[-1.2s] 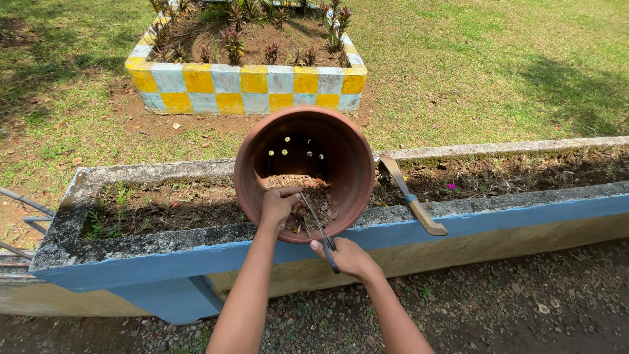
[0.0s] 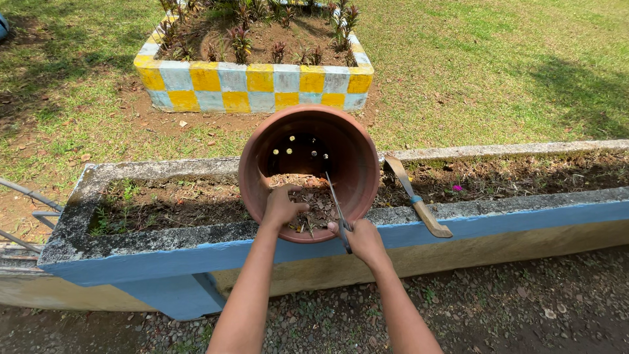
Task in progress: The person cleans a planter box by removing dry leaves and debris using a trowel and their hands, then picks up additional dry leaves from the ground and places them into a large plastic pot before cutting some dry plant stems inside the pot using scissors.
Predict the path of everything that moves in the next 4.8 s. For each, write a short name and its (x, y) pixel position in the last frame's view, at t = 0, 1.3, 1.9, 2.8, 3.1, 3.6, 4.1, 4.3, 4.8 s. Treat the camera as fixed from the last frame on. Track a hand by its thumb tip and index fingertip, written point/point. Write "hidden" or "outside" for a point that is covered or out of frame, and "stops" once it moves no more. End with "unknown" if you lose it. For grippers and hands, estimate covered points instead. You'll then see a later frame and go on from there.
large terracotta-colored plastic pot: (309, 173) (285, 182) (280, 177) (325, 178) (322, 183) (286, 177) (165, 186) (162, 191) (148, 195)
black-handled scissors: (340, 214) (279, 206) (234, 202) (283, 208) (279, 216) (241, 209) (113, 236) (104, 236) (138, 217)
long garden knife with wooden handle: (415, 197) (415, 197) (406, 198) (322, 216) (327, 229) (277, 229) (179, 259) (179, 269) (162, 259)
left hand: (306, 208)/(297, 189) (278, 208)/(273, 194) (241, 211)/(232, 212) (287, 205)/(278, 206) (283, 212)/(274, 213) (247, 210)/(236, 209) (123, 233)/(113, 235) (113, 232)/(102, 235) (136, 222)/(131, 224)
right hand: (326, 226)/(346, 247) (339, 206)/(341, 195) (397, 199)/(401, 194) (330, 208)/(325, 194) (344, 226)/(330, 214) (296, 217)/(292, 204) (229, 244)/(222, 231) (238, 238)/(219, 239) (220, 247)/(218, 223)

